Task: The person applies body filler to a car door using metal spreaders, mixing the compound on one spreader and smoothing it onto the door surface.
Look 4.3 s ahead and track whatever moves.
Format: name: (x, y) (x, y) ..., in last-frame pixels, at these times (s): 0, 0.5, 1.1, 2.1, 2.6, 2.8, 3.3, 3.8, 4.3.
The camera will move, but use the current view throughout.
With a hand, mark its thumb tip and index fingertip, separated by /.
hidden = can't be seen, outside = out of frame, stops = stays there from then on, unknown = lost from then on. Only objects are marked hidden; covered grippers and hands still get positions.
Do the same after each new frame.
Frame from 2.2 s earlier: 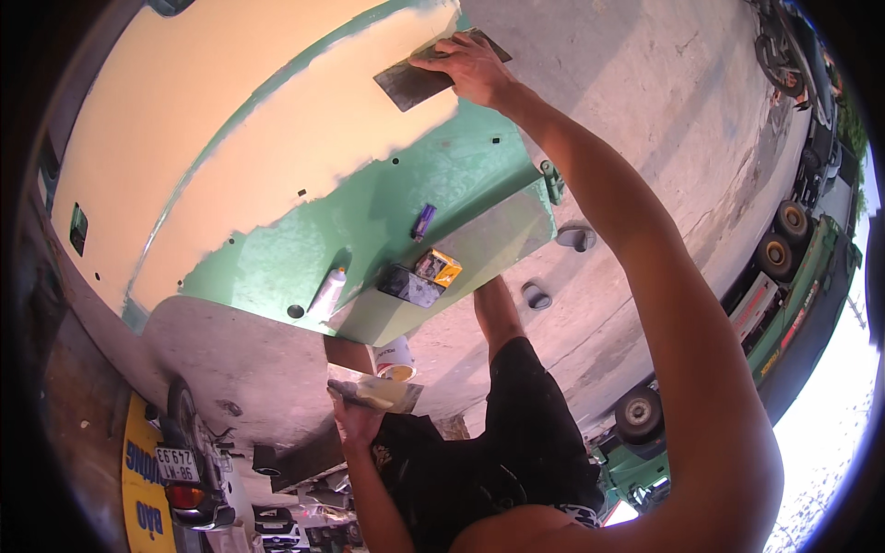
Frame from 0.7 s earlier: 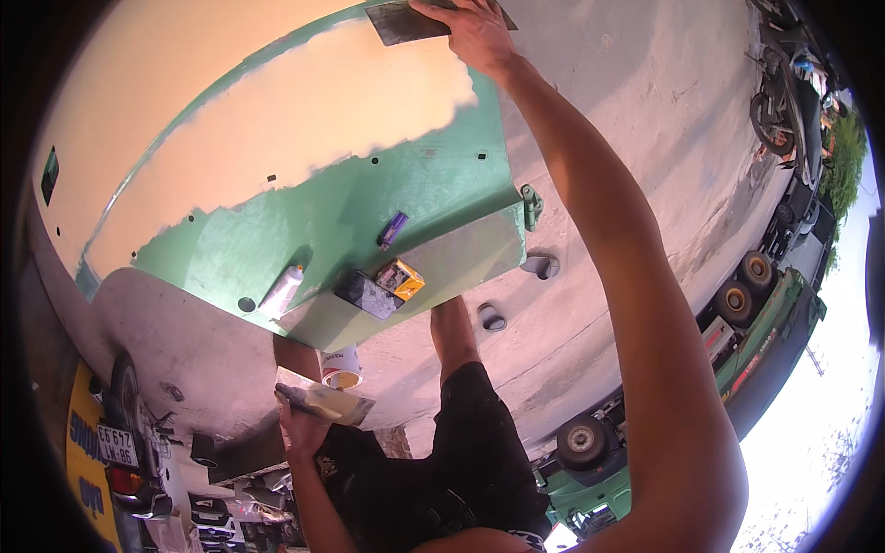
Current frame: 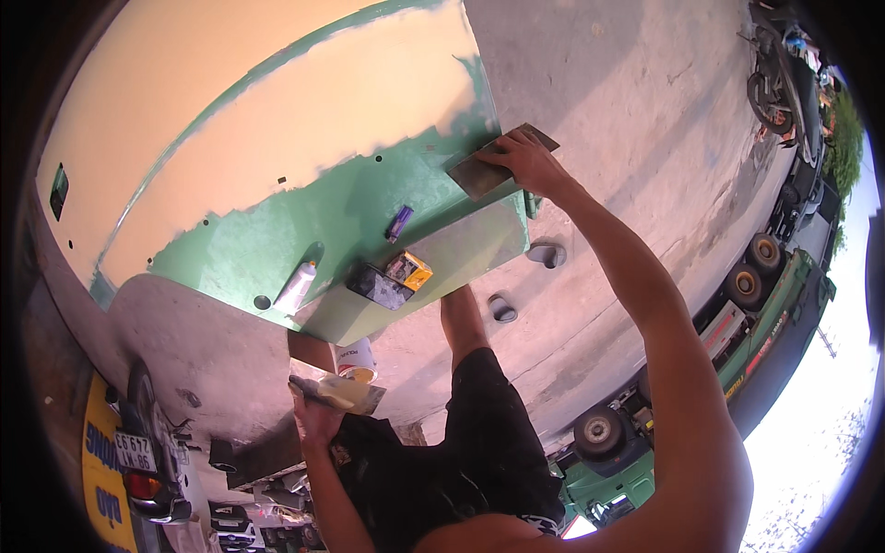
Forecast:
metal filler spreader: (501, 160) (475, 77) (427, 23) (417, 38) (435, 95) (462, 151) (361, 50) (404, 170) (517, 114)
metal spreader with filler smears: (337, 388) (342, 389) (338, 392) (340, 387) (340, 386) (339, 388) (335, 391) (324, 317) (382, 184)
left hand: (286, 387)/(324, 373) (290, 389)/(323, 371) (286, 388)/(319, 371) (287, 388)/(324, 370) (288, 385)/(325, 367) (287, 388)/(325, 369) (284, 389)/(320, 370) (274, 322)/(296, 292) (307, 156)/(333, 133)
right hand: (513, 158)/(475, 141) (497, 92)/(459, 65) (446, 27)/(410, 12) (442, 48)/(390, 30) (458, 98)/(413, 86) (484, 155)/(439, 141) (379, 47)/(336, 35) (426, 172)/(394, 151) (517, 166)/(483, 139)

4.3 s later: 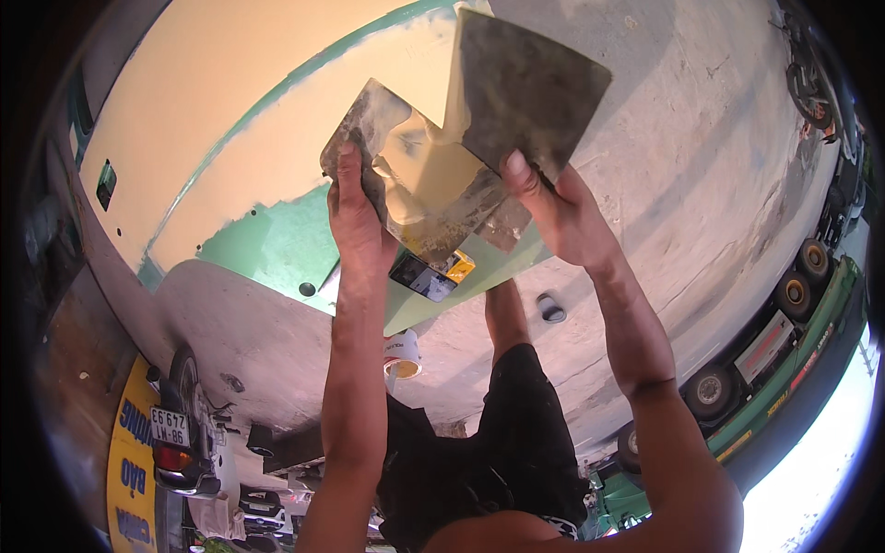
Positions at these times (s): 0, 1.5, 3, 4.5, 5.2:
metal filler spreader: (528, 97) (443, 35) (496, 73) (459, 31) (578, 95)
metal spreader with filler smears: (412, 173) (356, 248) (382, 219) (382, 260) (428, 181)
left hand: (339, 148)/(365, 127) (279, 244)/(308, 208) (377, 236)/(375, 205) (321, 256)/(347, 235) (361, 157)/(381, 134)
right hand: (530, 145)/(502, 124) (456, 37)/(419, 19) (488, 80)/(474, 67) (478, 31)/(445, 18) (555, 107)/(543, 93)

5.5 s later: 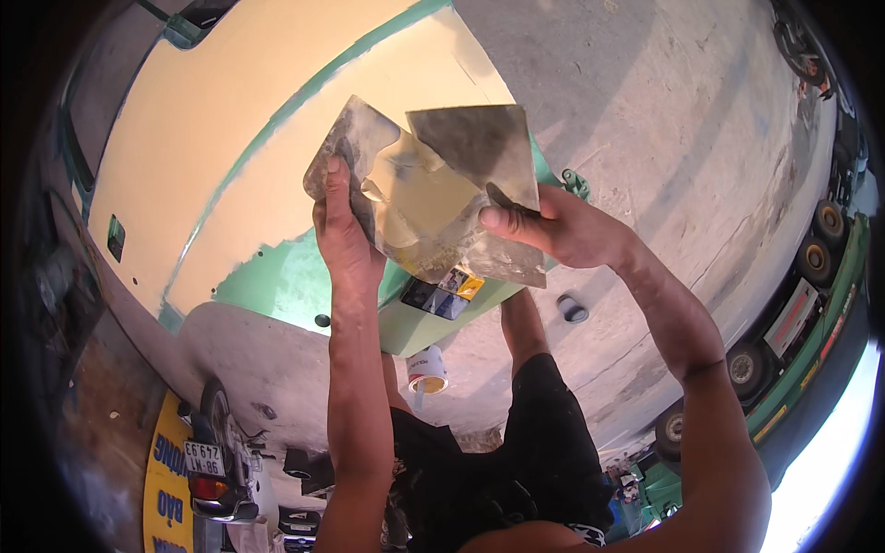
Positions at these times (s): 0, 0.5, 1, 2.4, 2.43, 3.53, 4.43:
metal filler spreader: (484, 173) (426, 37) (520, 146) (500, 158) (507, 164) (418, 44) (445, 210)
metal spreader with filler smears: (401, 191) (338, 231) (374, 232) (334, 252) (339, 249) (338, 248) (352, 225)
left hand: (326, 166)/(345, 142) (262, 227)/(281, 194) (295, 226)/(315, 192) (260, 254)/(281, 211) (262, 251)/(284, 209) (267, 248)/(287, 214) (296, 211)/(313, 186)
right hand: (494, 199)/(480, 182) (443, 24)/(413, 13) (532, 149)/(491, 132) (509, 160)/(470, 150) (513, 166)/(477, 156) (451, 39)/(418, 29) (458, 247)/(455, 232)

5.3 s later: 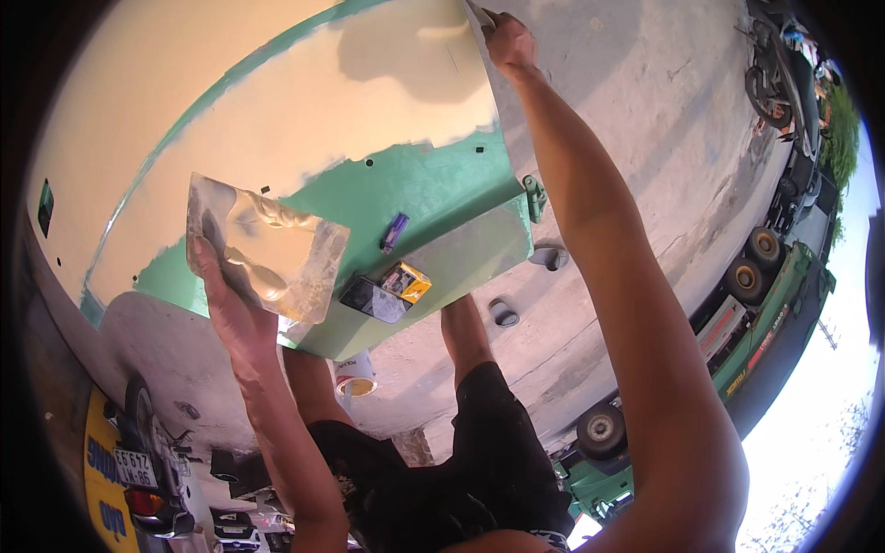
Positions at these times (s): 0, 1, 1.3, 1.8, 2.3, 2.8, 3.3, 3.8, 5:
metal filler spreader: (484, 18) (388, 543) outside outside hidden (769, 534) (813, 456) (703, 384) (269, 420)
metal spreader with filler smears: (267, 247) outside outside hidden outside outside (758, 502) outside outside
left hand: (195, 244)/(220, 214) outside outside unknown
right hand: (493, 34)/(482, 12) outside/(315, 469) outside unknown

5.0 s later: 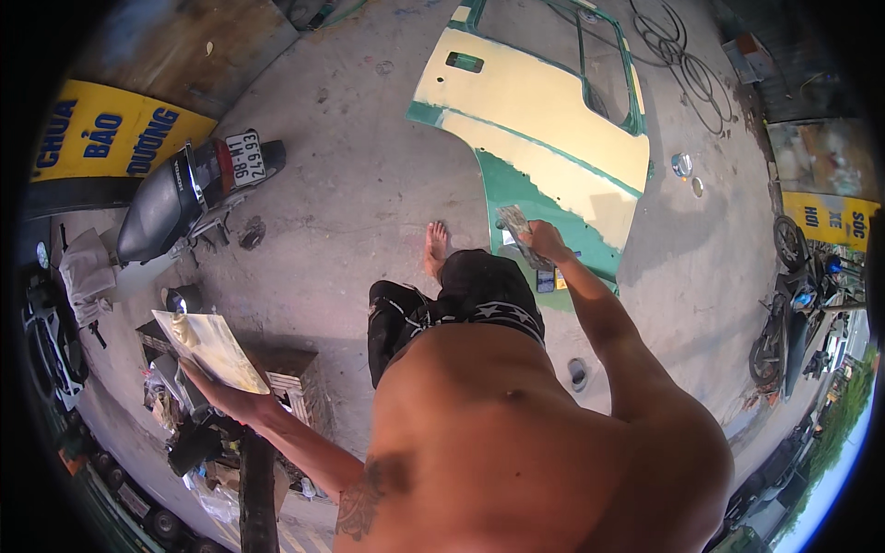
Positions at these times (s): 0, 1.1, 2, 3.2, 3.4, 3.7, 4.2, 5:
metal filler spreader: (523, 236) (498, 145) outside outside outside (458, 10) (447, 16) (451, 27)
metal spreader with filler smears: (212, 351) (261, 8) outside outside outside outside stops
left hand: (186, 363)/(191, 337) outside outside outside outside outside stops
right hand: (520, 236)/(528, 234) (495, 139)/(506, 156) outside outside outside (455, 11)/(466, 8) (447, 16)/(458, 15) (448, 28)/(461, 24)

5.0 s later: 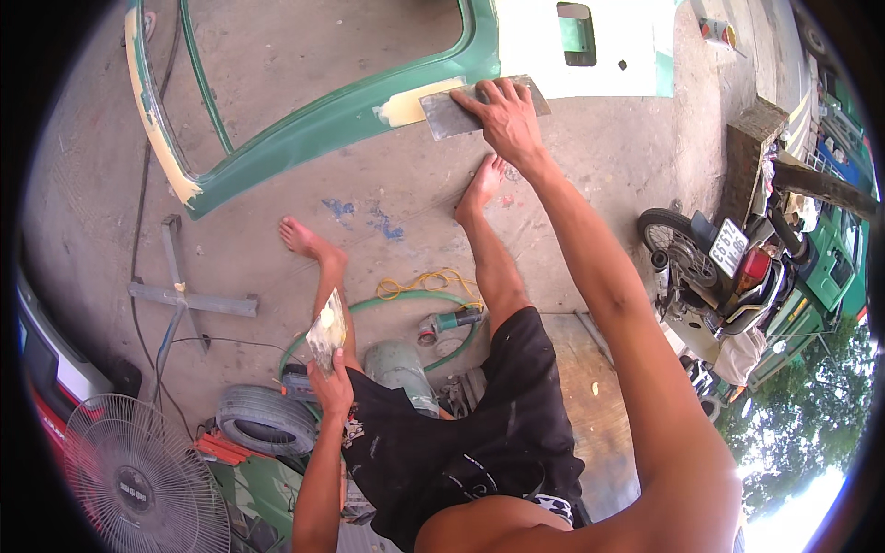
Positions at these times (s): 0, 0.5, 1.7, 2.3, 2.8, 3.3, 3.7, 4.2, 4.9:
metal filler spreader: (484, 106) (490, 133) (509, 82) (516, 58) (542, 63) (536, 122) (530, 60) (546, 50) (482, 154)
metal spreader with filler smears: (326, 330) (333, 326) (332, 325) (331, 322) (335, 320) (335, 318) (334, 322) (329, 326) (352, 273)
left hand: (337, 352)/(330, 349) (344, 348)/(335, 346) (345, 344)/(335, 346) (343, 344)/(335, 347) (348, 340)/(339, 343) (344, 342)/(336, 344) (342, 344)/(335, 346) (341, 345)/(336, 346) (341, 300)/(349, 278)
right hand: (487, 110)/(455, 93) (488, 131)/(460, 114) (516, 88)/(479, 78) (525, 63)/(482, 59) (548, 60)/(514, 48) (538, 121)/(503, 106) (536, 73)/(505, 47) (549, 70)/(534, 43) (476, 161)/(469, 138)

